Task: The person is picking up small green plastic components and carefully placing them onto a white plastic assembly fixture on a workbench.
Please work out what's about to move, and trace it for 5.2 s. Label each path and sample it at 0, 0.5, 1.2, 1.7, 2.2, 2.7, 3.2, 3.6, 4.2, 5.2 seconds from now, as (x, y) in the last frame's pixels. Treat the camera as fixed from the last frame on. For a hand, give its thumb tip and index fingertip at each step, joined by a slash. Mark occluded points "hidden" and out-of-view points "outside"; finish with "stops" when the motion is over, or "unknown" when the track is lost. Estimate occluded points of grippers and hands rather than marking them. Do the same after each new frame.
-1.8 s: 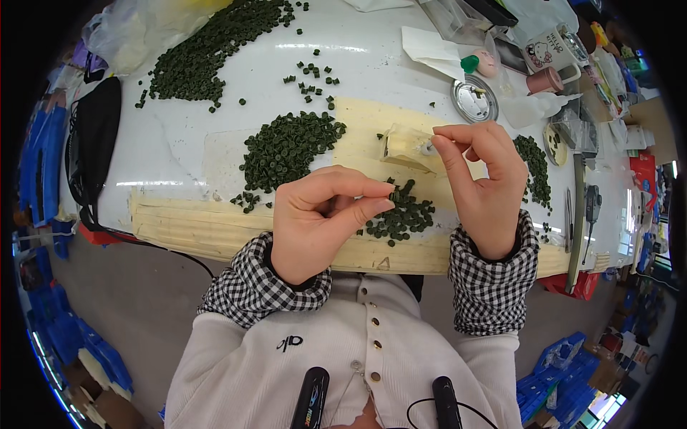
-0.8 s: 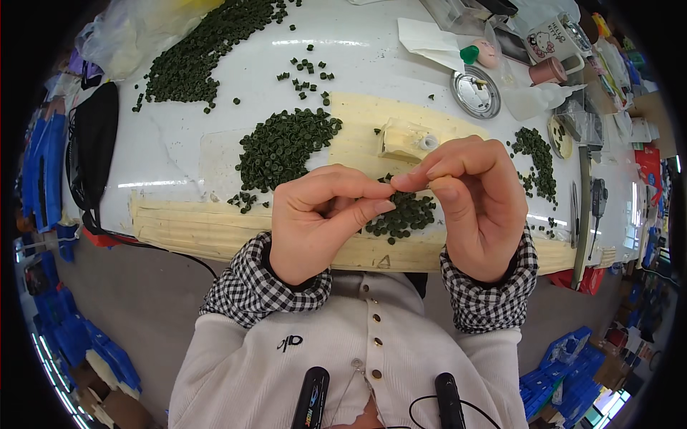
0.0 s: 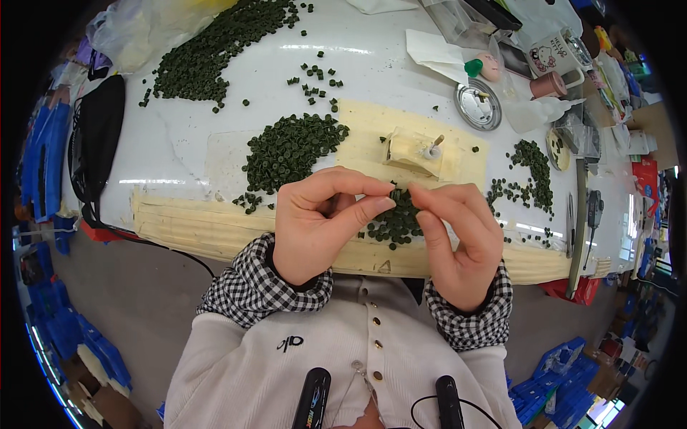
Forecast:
small green plastic component: hidden hidden hidden hidden hidden hidden (297, 216) (314, 204) (339, 187) (383, 199)
small green plastic cap: hidden hidden hidden hidden hidden hidden hidden hidden (446, 181) (424, 204)
left hand: (380, 208)/(382, 192) (378, 208)/(380, 193) (382, 210)/(387, 197) (382, 215)/(386, 198) (380, 222)/(384, 207) (348, 182)/(353, 171) (302, 177)/(322, 148) (306, 168)/(336, 162) (318, 182)/(344, 172) (367, 202)/(384, 184)
right hand: (423, 213)/(421, 185) (406, 225)/(401, 192) (414, 228)/(400, 199) (409, 229)/(403, 201) (467, 207)/(475, 193) (477, 203)/(481, 194) (537, 198)/(539, 189) (486, 209)/(486, 196) (455, 190)/(460, 183) (428, 212)/(436, 199)

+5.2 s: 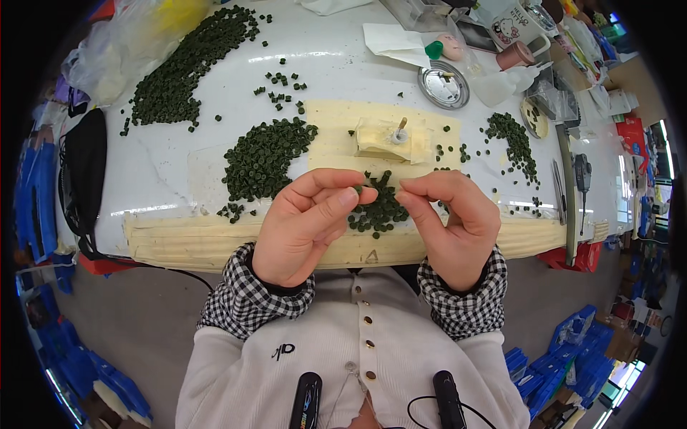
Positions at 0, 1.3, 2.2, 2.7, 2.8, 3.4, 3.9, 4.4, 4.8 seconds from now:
needle applicator with tan handle: (403, 125) (403, 125) (403, 125) (403, 125) (403, 125) (453, 135) (400, 170) (432, 129) (405, 126)
small green plastic component: (357, 190) (368, 189) (373, 191) (371, 190) (371, 189) (370, 189) (372, 191) (371, 191) (367, 185)
small green plastic cap: (398, 190) (374, 189) (378, 191) (374, 189) hidden hidden hidden hidden hidden
left hand: (341, 195)/(357, 176) (357, 204)/(356, 187) (361, 204)/(364, 185) (360, 202)/(361, 184) (355, 202)/(358, 185) (355, 203)/(358, 185) (363, 207)/(365, 187) (356, 205)/(359, 188) (360, 198)/(359, 181)
right hand: (405, 197)/(409, 183) (381, 204)/(380, 182) (384, 217)/(379, 191) (391, 208)/(389, 182) (412, 183)/(414, 155) (449, 134)/(458, 128) (418, 157)/(408, 155) (443, 122)/(441, 121) (425, 133)/(429, 120)

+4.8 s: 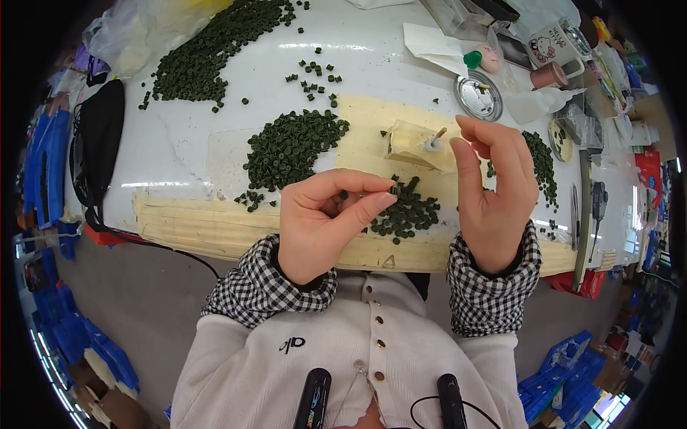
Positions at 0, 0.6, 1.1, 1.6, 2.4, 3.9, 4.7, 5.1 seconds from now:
small green plastic component: hidden hidden hidden hidden hidden (392, 194) (401, 211) (403, 208)
small green plastic cap: hidden hidden hidden hidden hidden (429, 204) (409, 210) (407, 209)
left hand: (385, 202)/(386, 184) (383, 200)/(387, 183) (385, 202)/(388, 187) (384, 206)/(388, 191) (382, 204)/(381, 197) (376, 198)/(391, 184) (386, 213)/(395, 205) (386, 208)/(393, 202)
right hand: (458, 145)/(464, 132) (412, 221)/(402, 189) (411, 223)/(401, 189) (411, 227)/(402, 195) (474, 161)/(477, 156) (425, 218)/(424, 192) (406, 217)/(413, 192) (403, 214)/(413, 189)

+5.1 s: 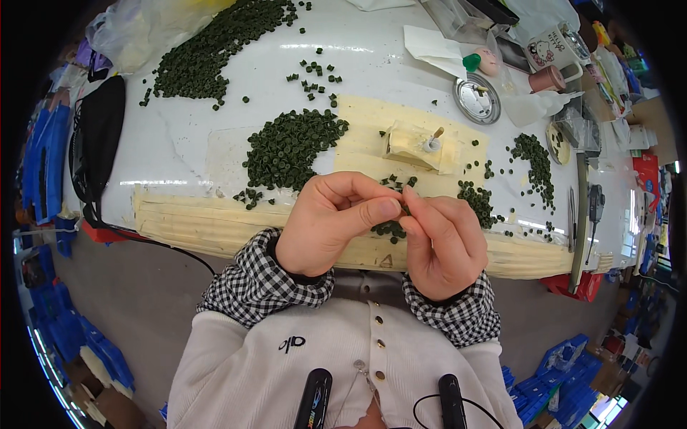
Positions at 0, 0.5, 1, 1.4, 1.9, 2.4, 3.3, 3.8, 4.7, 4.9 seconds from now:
needle applicator with tan handle: (437, 134) (437, 134) (437, 134) (437, 134) (437, 134) (437, 134) (437, 134) (437, 137) (438, 178) (462, 134)
small green plastic component: (401, 207) (400, 198) (398, 199) (394, 190) (397, 194) (395, 194) stops
small green plastic cap: (406, 208) (406, 199) (402, 200) (402, 197) (401, 194) (399, 194) hidden hidden hidden hidden
left hand: (385, 207)/(392, 201) (382, 198)/(390, 192) (382, 198)/(391, 198) (384, 198)/(387, 188) stops

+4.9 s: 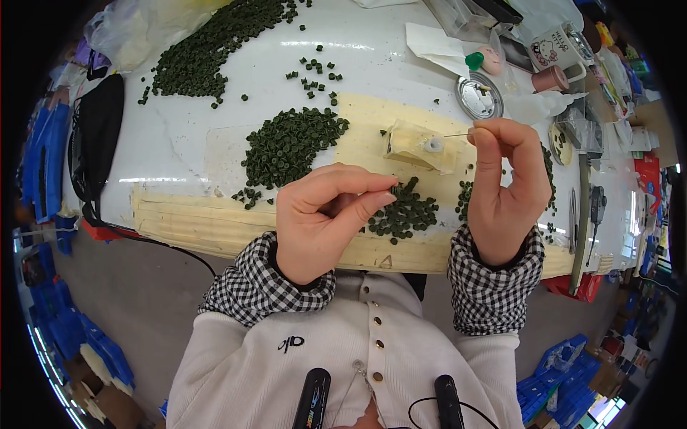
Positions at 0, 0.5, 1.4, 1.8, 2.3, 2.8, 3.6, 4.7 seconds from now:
needle applicator with tan handle: (465, 134) (442, 137) (436, 134) stops
small green plastic component: (394, 190) (389, 183) (381, 182) (386, 183) (390, 185) (393, 191) (395, 195) hidden
left hand: (375, 201)/(384, 184) (379, 194)/(382, 175) (373, 192)/(375, 174) (374, 194)/(380, 174) (378, 196)/(384, 176) (377, 200)/(386, 179) (381, 204)/(389, 185) (373, 209)/(378, 194)
right hand: (476, 134)/(481, 132) (452, 146)/(460, 137) (482, 396)/(503, 376) (478, 420)/(505, 371) (422, 229)/(425, 195) (408, 222)/(403, 190) (407, 229)/(403, 194) (478, 185)/(482, 177)

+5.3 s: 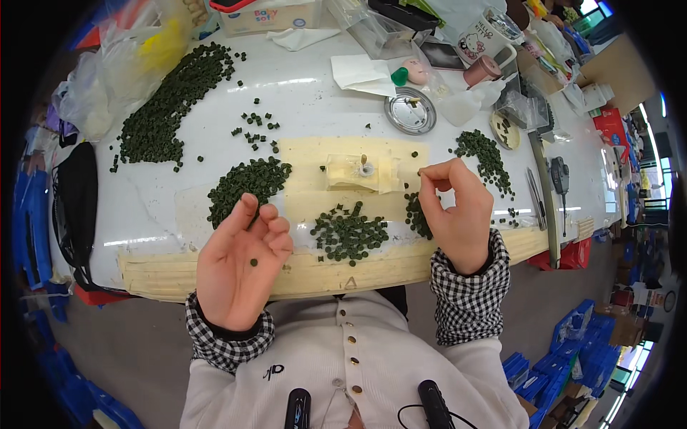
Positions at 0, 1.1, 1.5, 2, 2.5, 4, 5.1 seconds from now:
small green plastic component: (253, 262) (315, 230) (340, 218) (337, 218) (334, 218) (348, 229) (336, 215)
small green plastic cap: (419, 173) hidden hidden (345, 217) (371, 213) (353, 228) (341, 214)
left hand: (236, 203)/(250, 195) (274, 192)/(317, 191) (321, 223)/(341, 214) (316, 217)/(326, 200) (325, 229)/(330, 209) (339, 243)/(342, 227) (326, 228)/(325, 209)
right hand: (426, 181)/(431, 176) (320, 264)/(314, 249) (359, 224)/(355, 206) (360, 225)/(351, 205) (377, 221)/(361, 202) (359, 236)/(349, 218) (354, 236)/(340, 213)

